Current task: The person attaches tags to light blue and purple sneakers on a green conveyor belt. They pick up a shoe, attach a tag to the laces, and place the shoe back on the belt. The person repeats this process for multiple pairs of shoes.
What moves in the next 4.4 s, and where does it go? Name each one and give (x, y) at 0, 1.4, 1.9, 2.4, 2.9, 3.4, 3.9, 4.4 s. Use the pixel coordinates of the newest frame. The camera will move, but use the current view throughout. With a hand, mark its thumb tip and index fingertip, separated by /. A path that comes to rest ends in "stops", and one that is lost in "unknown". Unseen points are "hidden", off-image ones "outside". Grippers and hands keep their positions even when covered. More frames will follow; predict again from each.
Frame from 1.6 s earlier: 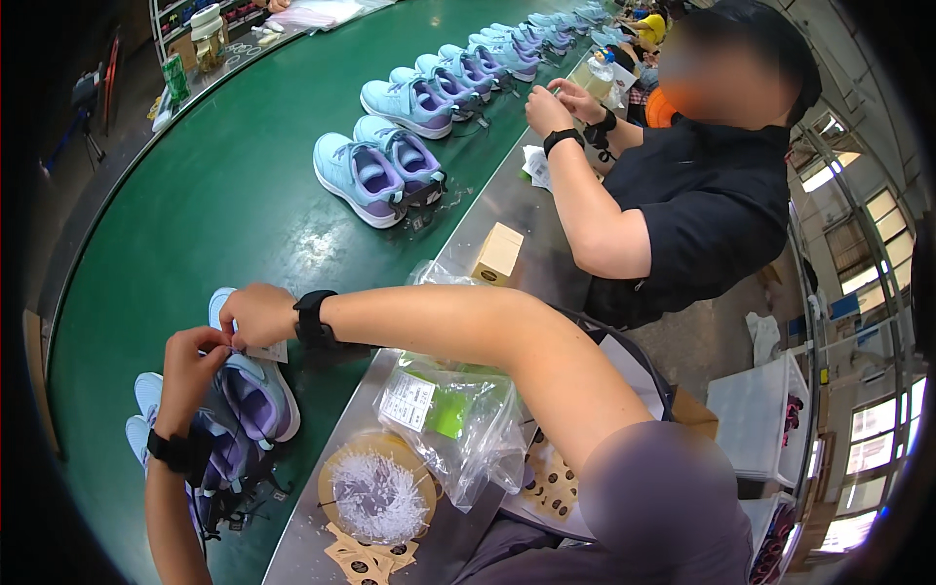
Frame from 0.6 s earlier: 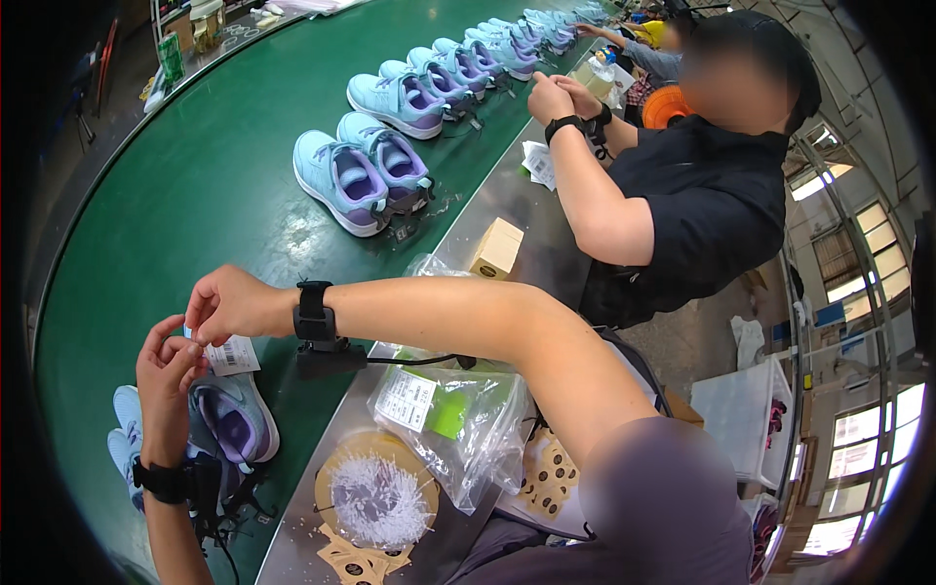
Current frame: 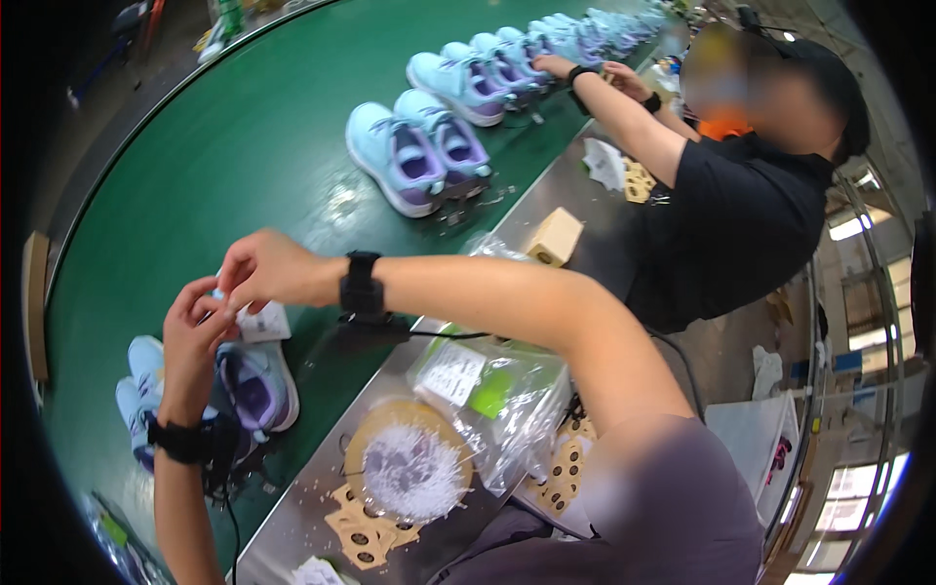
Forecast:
white and green barcode tag: (263, 322) (208, 392) stops
white and green barcode tag: hidden hidden hidden (326, 556) (309, 567) (315, 574) (387, 554) (403, 556)
brown tag with black round logo: hidden hidden hidden (379, 491) (390, 496) (392, 527) (396, 561) hidden
left hand: (229, 307)/(223, 280) (400, 489)/(385, 439) (467, 442)/(466, 403) (305, 544)/(294, 547) (293, 556)/(291, 552) (294, 562)/(288, 555) (354, 550)/(343, 534) (389, 549)/(373, 541)
right hand: (230, 305)/(226, 292) (506, 426)/(495, 415) (605, 425)/(599, 423) (378, 512)/(375, 494) (396, 489)/(405, 481) (406, 517)/(410, 512) (422, 545)/(391, 551) (412, 544)/(408, 545)

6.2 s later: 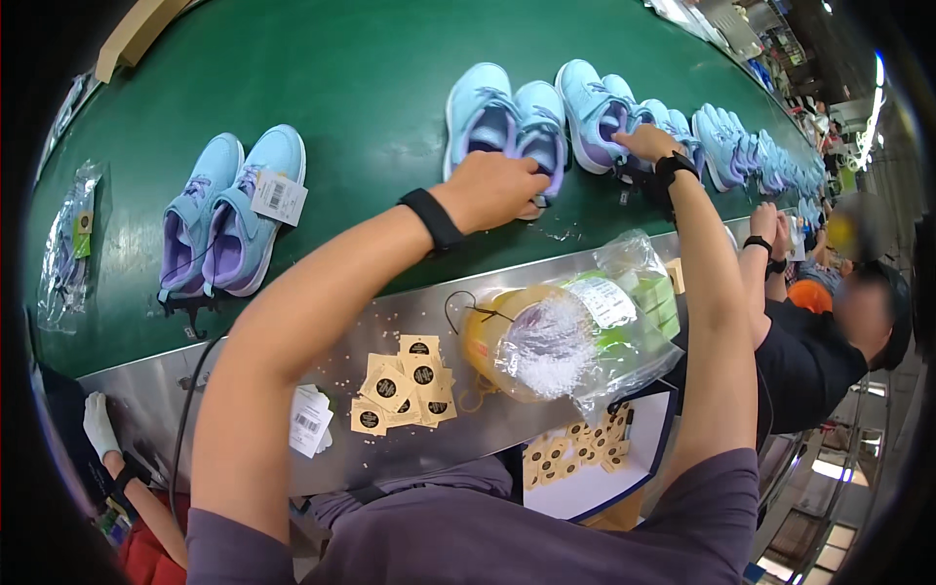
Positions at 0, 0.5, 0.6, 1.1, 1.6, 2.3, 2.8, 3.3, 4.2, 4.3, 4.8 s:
light blue and purple sneaker pair: (505, 129) (389, 115) (380, 115) (310, 136) stops
light blue and purple sneaker pair: (603, 117) (511, 143) (396, 174) stops
white and green barcode tag: hidden (576, 217) (571, 192) (584, 199) (550, 167) (523, 141) (513, 142) (503, 149) (466, 167) stops
left hand: (533, 208)/(532, 191) (418, 179)/(403, 165) (436, 165)/(413, 153) (529, 118)/(535, 120) (530, 122)/(533, 113) (530, 95)/(530, 93) (532, 109)/(520, 90) (503, 118)/(498, 96) (518, 358)/(598, 313) (522, 357)/(595, 323) (260, 334)/(256, 326)
right hand: (618, 140)/(636, 141) (533, 168)/(536, 174) (573, 147)/(558, 150) (585, 147)/(572, 139) (542, 129)/(544, 126) (556, 106)/(545, 97) (542, 106)/(535, 96) (508, 115)/(513, 102) (589, 360)/(594, 356) (674, 390)/(686, 374) (456, 392)/(455, 389)

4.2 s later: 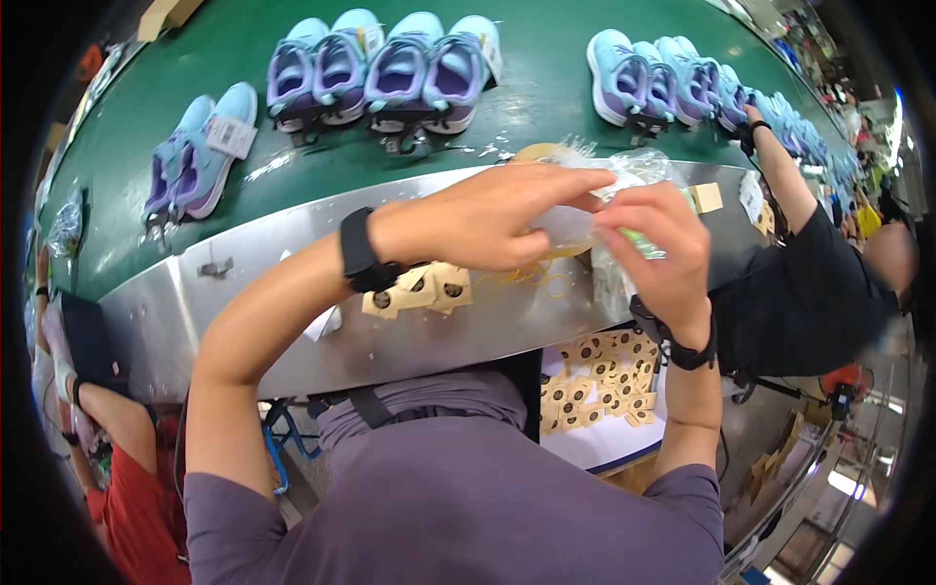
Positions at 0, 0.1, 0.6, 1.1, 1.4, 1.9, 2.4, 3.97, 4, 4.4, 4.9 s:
light blue and purple sneaker pair: (630, 82) (630, 82) (630, 82) (630, 82) (630, 82) (630, 82) (630, 82) (630, 82) (630, 82) (588, 79) (493, 50)
light blue and purple sneaker pair: (687, 79) (687, 79) (687, 79) (687, 79) (687, 79) (687, 79) (687, 79) (687, 79) (687, 79) (658, 83) (614, 82)
white and green barcode tag: hidden hidden (295, 281) (301, 278) (310, 275) (315, 282) (417, 288) (704, 150) (706, 149) hidden hidden
brown tag with black round logo: hidden hidden (393, 300) (393, 300) (384, 295) (346, 355) hidden hidden hidden hidden hidden
left hand: (528, 228)/(613, 174) (534, 234)/(612, 189) (259, 231)/(257, 228) (308, 261)/(288, 260) (320, 264)/(297, 261) (302, 267)/(308, 257) (415, 265)/(413, 254) (599, 109)/(606, 87) (603, 111)/(611, 88) (615, 137)/(603, 123) (522, 92)/(501, 83)
right hand: (608, 228)/(613, 217) (709, 237)/(719, 216) (462, 282)/(462, 280) (434, 254)/(456, 232) (439, 252)/(455, 231) (458, 283)/(453, 282) (477, 290)/(480, 253) (713, 117)/(703, 115) (716, 125)/(705, 122) (678, 110)/(687, 113) (619, 115)/(632, 112)

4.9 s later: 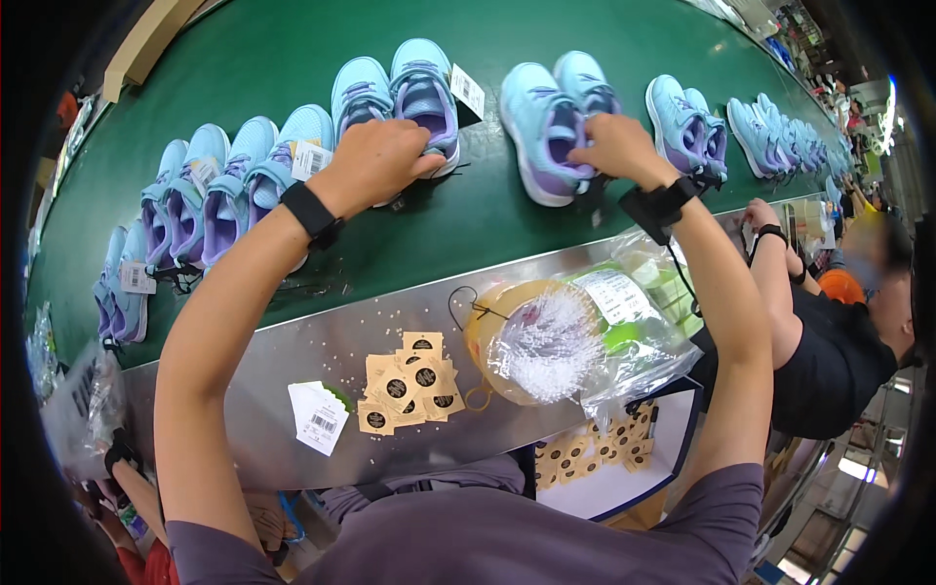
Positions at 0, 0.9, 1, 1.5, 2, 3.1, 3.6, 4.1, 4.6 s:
light blue and purple sneaker pair: (395, 108) (317, 131) stops
light blue and purple sneaker pair: (560, 126) (506, 180) stops
white and green barcode tag: (320, 420) (320, 420) (320, 420) (320, 420) (320, 420) (320, 420) (320, 420) (326, 411) (333, 401)
left hand: (438, 162)/(411, 152) (533, 112)/(533, 112) (530, 110)/(529, 108) (530, 95)/(528, 88) (539, 93)/(529, 81) (511, 124)/(508, 82) (539, 312)/(564, 263) (480, 328)/(489, 275) (334, 374)/(309, 373)
right hand: (575, 157)/(592, 147) (571, 112)/(562, 107) (559, 112)/(551, 110) (556, 82)/(554, 72) (557, 85)/(547, 79) (558, 138)/(547, 116) (601, 323)/(595, 316) (520, 433)/(510, 426) (419, 363)/(433, 350)

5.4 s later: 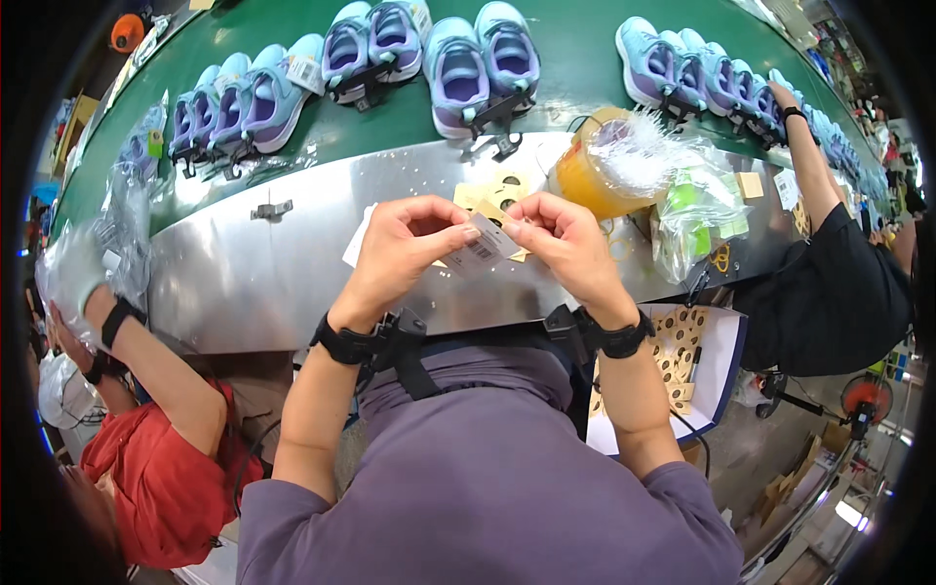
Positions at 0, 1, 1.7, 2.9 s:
light blue and purple sneaker pair: (658, 66) (658, 66) (658, 66) (531, 46)
light blue and purple sneaker pair: (712, 73) (712, 73) (712, 73) (616, 99)
white and green barcode tag: (480, 246) (525, 168) (751, 118) hidden
brown tag with black round logo: (494, 216) (551, 189) (758, 115) hidden
left hand: (467, 236)/(464, 232) (539, 229)/(556, 217) (661, 88)/(661, 76) (545, 74)/(539, 58)
right hand: (510, 227)/(506, 222) (569, 205)/(559, 196) (758, 80)/(754, 78) (629, 86)/(645, 91)

